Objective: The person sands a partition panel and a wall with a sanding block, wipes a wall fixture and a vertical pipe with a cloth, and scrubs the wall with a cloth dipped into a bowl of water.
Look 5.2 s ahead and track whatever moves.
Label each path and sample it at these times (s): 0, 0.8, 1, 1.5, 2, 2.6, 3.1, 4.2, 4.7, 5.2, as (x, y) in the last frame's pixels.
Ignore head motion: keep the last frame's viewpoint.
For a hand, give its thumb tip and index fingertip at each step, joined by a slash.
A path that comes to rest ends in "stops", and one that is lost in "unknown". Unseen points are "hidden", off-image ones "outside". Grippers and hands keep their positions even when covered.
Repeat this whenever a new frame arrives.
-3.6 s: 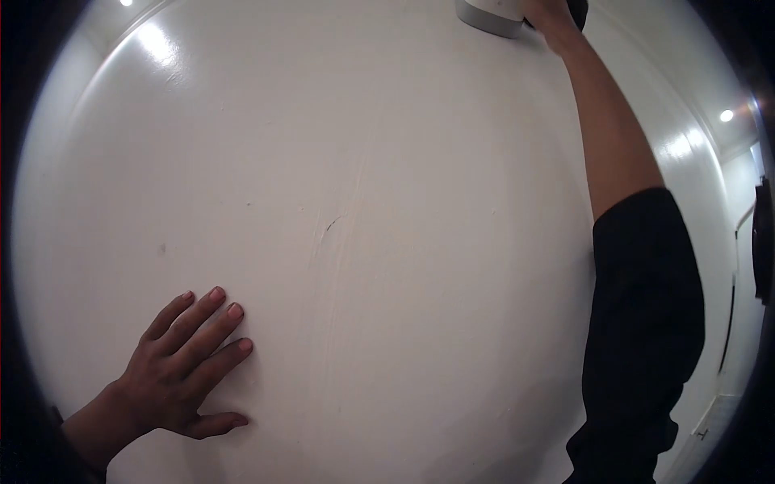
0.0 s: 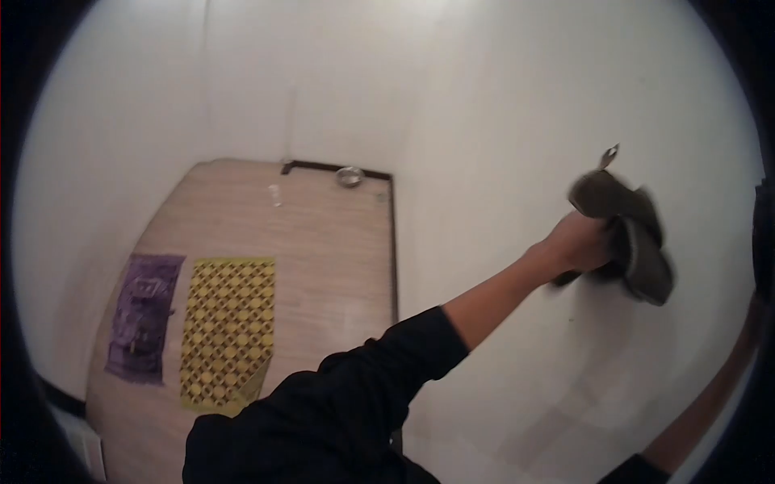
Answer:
dark grey cloth: (627, 232) (270, 302) (256, 278) (282, 201) (274, 166) (298, 118) (293, 111) (301, 106) (298, 100) (289, 108)
left hand: (620, 238)/(627, 218) (252, 310)/(253, 298) (242, 271)/(236, 264) (281, 196)/(271, 191) (270, 156)/(266, 165) (294, 116)/(291, 121) (285, 108)/(289, 112) (279, 112)/(276, 115) (274, 108)/(271, 113) (263, 110)/(263, 112)

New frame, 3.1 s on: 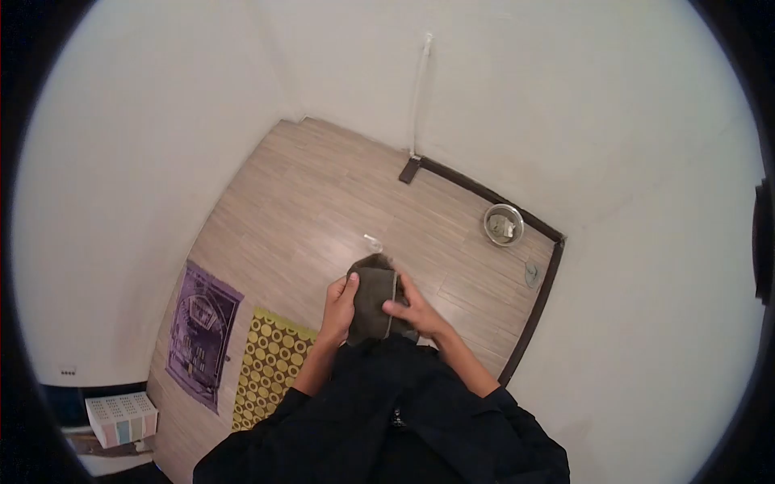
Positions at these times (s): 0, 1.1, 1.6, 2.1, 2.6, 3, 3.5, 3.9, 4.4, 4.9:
dark grey cloth: (375, 296) (443, 123) (441, 91) (423, 87) (439, 71) (413, 118) (430, 83) (430, 129) (432, 126) (451, 131)
left hand: (353, 272)/(370, 280) (374, 163)/(369, 162) (369, 133)/(364, 139) (361, 98)/(363, 97) (346, 153)/(342, 141) (351, 155)/(350, 141) (343, 157)/(345, 147) (351, 157)/(352, 144) stops
right hand: (382, 305)/(389, 262) (452, 119)/(460, 120) (443, 89)/(456, 91) (417, 90)/(426, 86) (421, 74)/(433, 66) (408, 122)/(415, 116) (419, 86)/(427, 76) (423, 129)/(432, 130) (434, 127)/(440, 132) (458, 131)/(461, 138)

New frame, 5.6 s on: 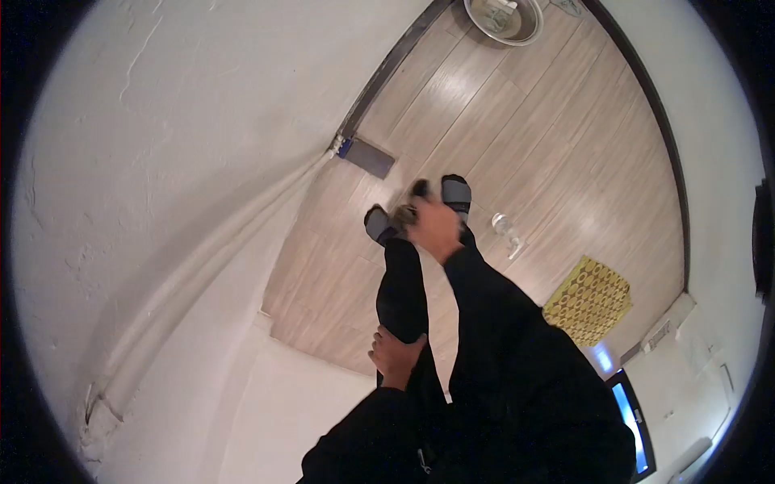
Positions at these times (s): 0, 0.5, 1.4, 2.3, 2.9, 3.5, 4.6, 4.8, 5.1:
dark grey cloth: (411, 208) (503, 302) (341, 135) (320, 162) (307, 142) stops
small blue piece with white dots: (345, 148) (345, 148) (345, 148) (345, 148) (340, 180) (334, 175) (351, 143) stops
left hand: (424, 337)/(384, 330) (413, 349)/(405, 359) (345, 229)/(333, 214) (349, 217)/(332, 209) (341, 181)/(331, 180) (330, 172)/(328, 172) (347, 149)/(340, 140) (352, 151)/(344, 140) (350, 155)/(347, 142)
right hand: (408, 226)/(413, 204) (498, 335)/(505, 314) (337, 143)/(342, 135) (316, 178)/(304, 167) (330, 148)/(322, 159) stops

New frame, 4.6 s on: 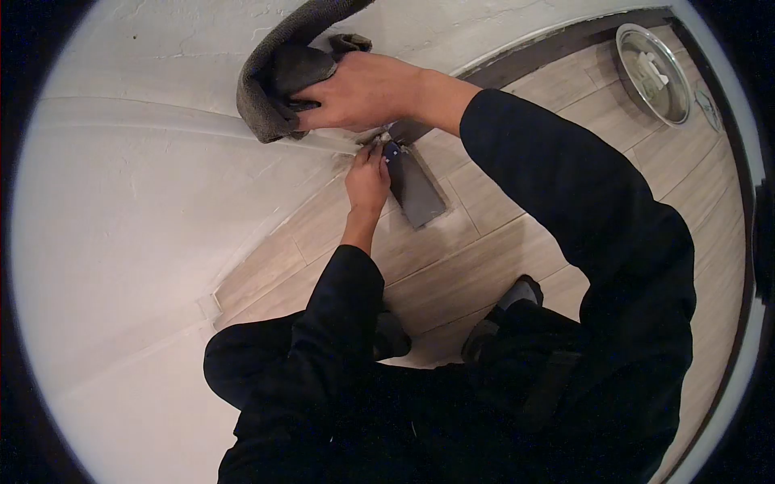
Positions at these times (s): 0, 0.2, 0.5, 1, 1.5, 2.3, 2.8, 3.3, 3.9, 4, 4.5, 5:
dark grey cloth: (285, 75) (285, 76) (286, 76) (280, 72) (330, 130) hidden (57, 178) (52, 166) (329, 253) (299, 253) (332, 223) (44, 188)
left hand: (383, 159)/(380, 141) (389, 166)/(386, 146) (383, 171)/(388, 150) (392, 166)/(388, 150) (380, 190)/(374, 165) (165, 271)/(162, 266) (247, 229)/(245, 226) (277, 243)/(279, 237) (290, 238)/(294, 231) (291, 237)/(295, 230) (298, 236)/(300, 227) (298, 235)/(301, 225)
right hand: (324, 114)/(297, 123) (326, 116)/(301, 124) (325, 116)/(299, 124) (295, 144)/(253, 136) (328, 143)/(327, 117) unknown

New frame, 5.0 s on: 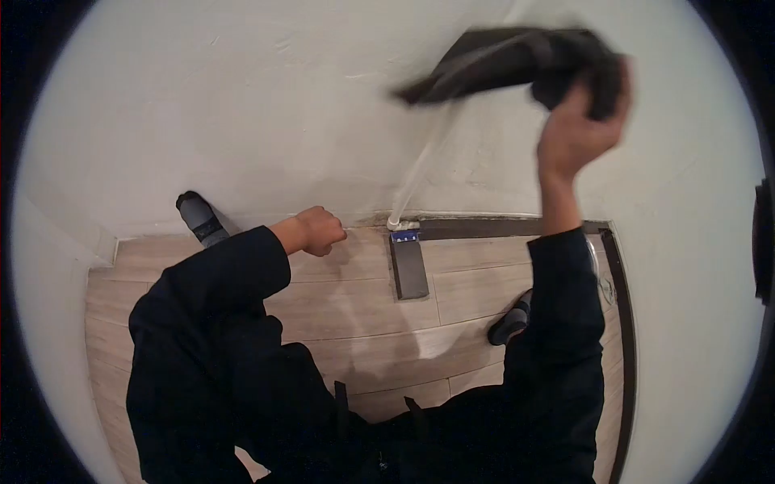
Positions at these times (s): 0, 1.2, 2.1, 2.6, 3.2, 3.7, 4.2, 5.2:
dark grey cloth: (533, 67) (604, 53) (509, 261) (504, 252) (498, 242) (466, 133) outside (446, 151)
right hand: (586, 70)/(617, 58) (651, 83)/(659, 65) (505, 236)/(496, 237) unknown

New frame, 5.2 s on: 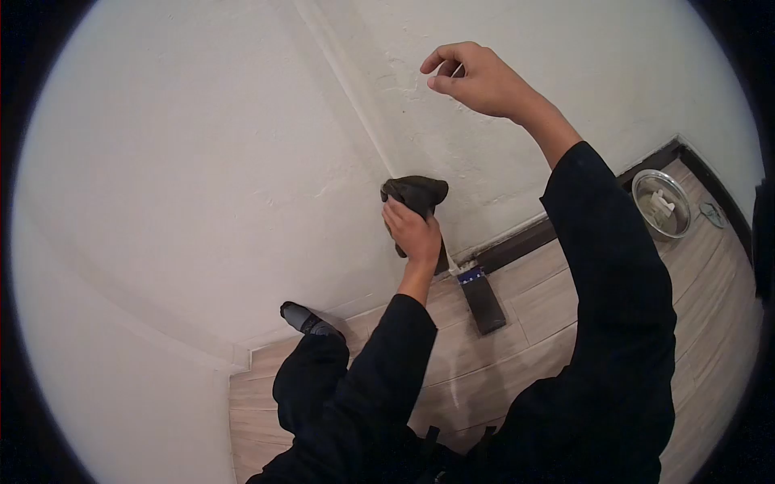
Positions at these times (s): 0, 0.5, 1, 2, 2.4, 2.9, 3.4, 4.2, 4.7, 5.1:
dark grey cloth: (415, 203) (379, 125) (406, 165) (432, 254) (361, 141) (375, 143) (426, 234) outside (409, 182) (433, 234)
left hand: (425, 208)/(390, 194) (367, 119)/(349, 114) (396, 157)/(384, 155) (426, 248)/(412, 238) (323, 135)/(335, 86) (351, 89)/(349, 82) (353, 104)/(339, 89) (321, 88)/(321, 85) (282, 88)/(292, 91) (279, 93)/(290, 93)
right hand: (434, 82)/(431, 72) (442, 87)/(441, 79) (440, 96)/(437, 87) (428, 151)/(425, 136) (345, 106)/(345, 76) (377, 147)/(395, 112) (430, 250)/(440, 222) outside (429, 212)/(402, 204) (450, 253)/(434, 251)

